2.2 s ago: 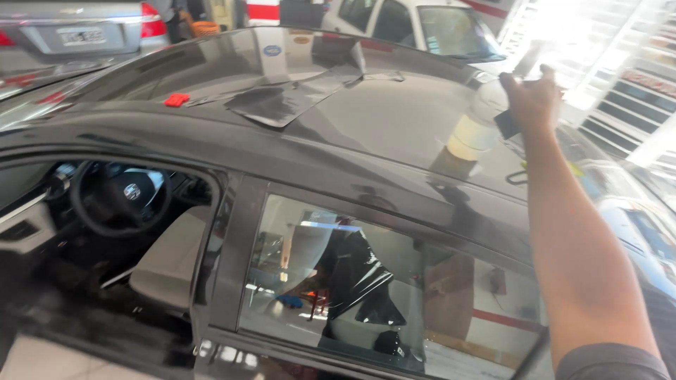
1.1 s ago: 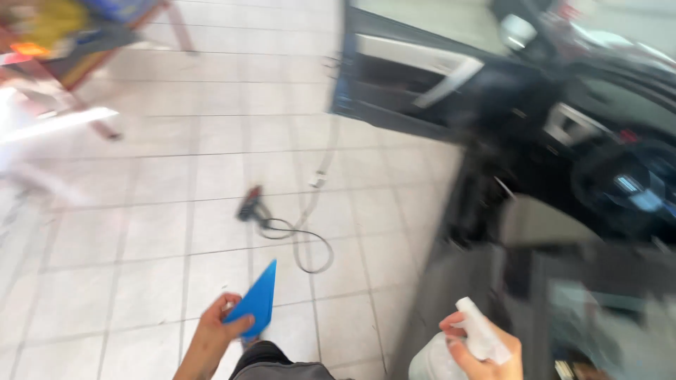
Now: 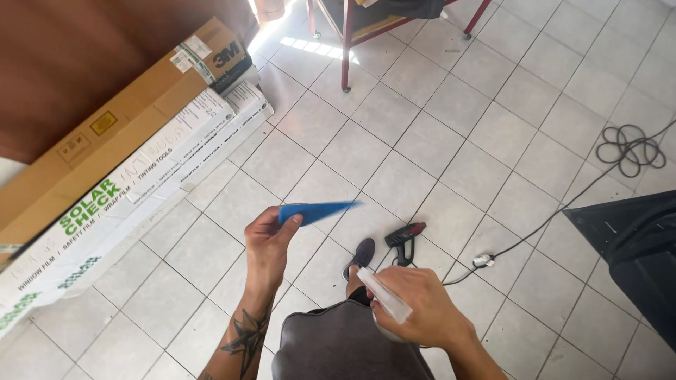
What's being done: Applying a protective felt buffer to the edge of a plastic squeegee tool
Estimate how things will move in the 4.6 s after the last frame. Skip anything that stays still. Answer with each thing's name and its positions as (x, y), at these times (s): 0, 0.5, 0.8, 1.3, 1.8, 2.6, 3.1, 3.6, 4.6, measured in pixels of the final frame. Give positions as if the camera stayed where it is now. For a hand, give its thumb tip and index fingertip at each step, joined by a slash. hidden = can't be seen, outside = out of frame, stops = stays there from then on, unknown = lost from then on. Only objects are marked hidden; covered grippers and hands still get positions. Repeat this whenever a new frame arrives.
blue triangular plastic squeegee: (314, 212) (295, 53) outside outside outside outside outside outside outside
translucent white spray bottle: (389, 303) (422, 109) (364, 11) outside outside outside stops
left hand: (299, 216)/(300, 209) (300, 71)/(290, 65) outside outside outside outside outside outside outside
right hand: (374, 300)/(369, 291) (412, 89)/(402, 69) (347, 3)/(346, 4) outside outside outside (353, 67)/(357, 70) outside outside

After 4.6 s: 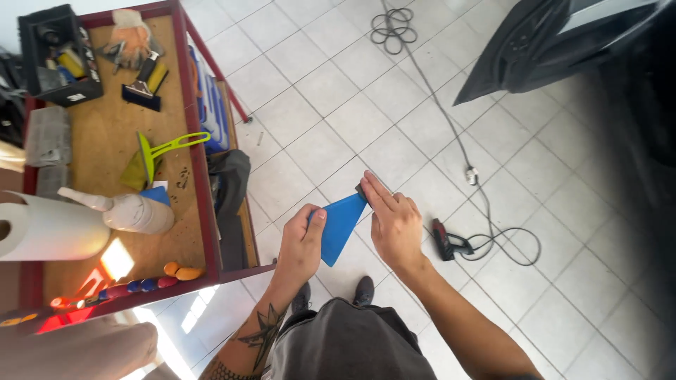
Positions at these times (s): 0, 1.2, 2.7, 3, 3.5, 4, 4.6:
blue triangular plastic squeegee: (338, 224) (265, 226) (228, 259) (237, 253) (225, 259) (226, 260) (233, 250)
small dark gray pad: (363, 191) (241, 245) hidden hidden hidden hidden (176, 290)
left hand: (318, 212)/(328, 222) (234, 215)/(257, 220) (203, 238)/(233, 231) (203, 241)/(232, 236) (192, 245)/(221, 240) (186, 252)/(218, 247) (200, 248)/(225, 238)
right hand: (373, 218)/(355, 193) (262, 263)/(233, 232) (234, 285)/(221, 250) (211, 302)/(201, 266) (190, 305)/(180, 268) (208, 291)/(176, 272) (172, 318)/(181, 268)

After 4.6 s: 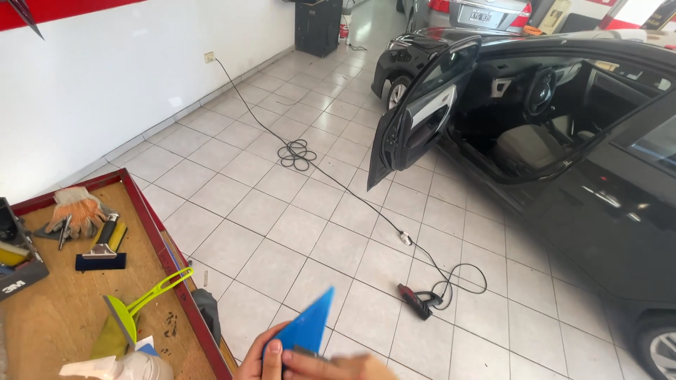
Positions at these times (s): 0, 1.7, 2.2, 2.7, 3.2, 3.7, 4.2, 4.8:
blue triangular plastic squeegee: (304, 330) hidden hidden outside (635, 358) (656, 333) outside outside
small dark gray pad: (303, 356) (424, 314) (518, 334) (599, 351) (671, 367) hidden hidden hidden
right hand: (314, 379)/(296, 338) (443, 354)/(417, 337) outside outside outside/(664, 353) outside outside outside

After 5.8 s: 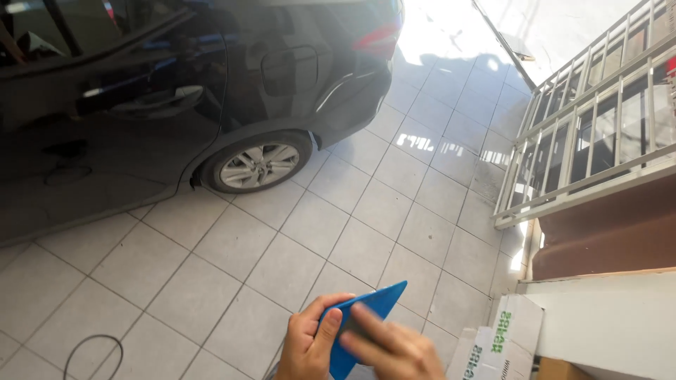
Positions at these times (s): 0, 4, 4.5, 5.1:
blue triangular plastic squeegee: (359, 317) outside outside outside
left hand: (339, 308)/(356, 301) outside outside outside
right hand: (356, 365)/(345, 337) outside outside outside

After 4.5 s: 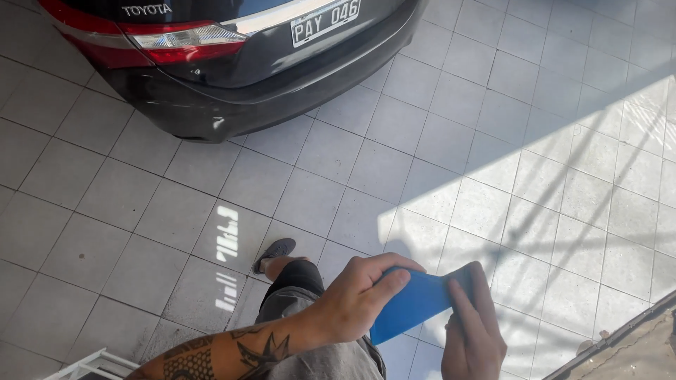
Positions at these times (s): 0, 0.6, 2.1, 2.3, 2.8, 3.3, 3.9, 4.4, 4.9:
blue triangular plastic squeegee: (414, 302) (314, 346) outside outside outside outside outside outside outside
small dark gray pad: (461, 280) (358, 283) outside (88, 379) (52, 365) outside outside outside outside
left hand: (406, 271)/(424, 276) (286, 327)/(314, 304) outside/(75, 367) (30, 379)/(81, 355) outside outside outside outside outside
right hand: (464, 318)/(449, 287) (377, 320)/(349, 287) outside outside outside/(43, 376) outside outside outside outside

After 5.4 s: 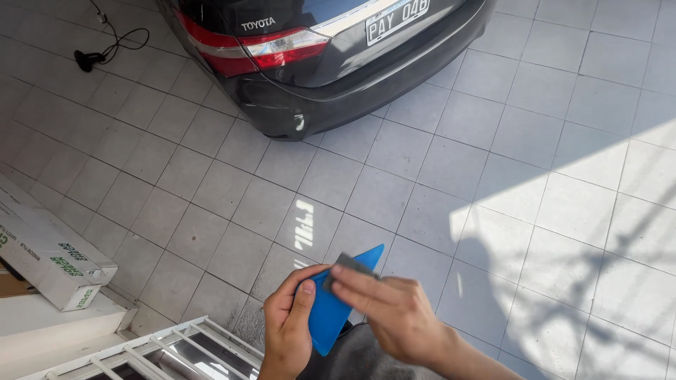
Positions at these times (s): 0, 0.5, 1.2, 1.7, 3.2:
blue triangular plastic squeegee: (334, 299) (335, 287) (360, 298) (353, 289) (327, 273)
small dark gray pad: (350, 274) (393, 291) hidden hidden (360, 288)
left hand: (309, 283)/(327, 268) (309, 281)/(324, 268) (343, 285)/(359, 274) (327, 270)/(354, 266) (315, 244)/(338, 233)
right hand: (373, 294)/(333, 287) (366, 298)/(356, 286) (399, 257)/(388, 279) (377, 282)/(370, 267) (373, 310)/(360, 303)

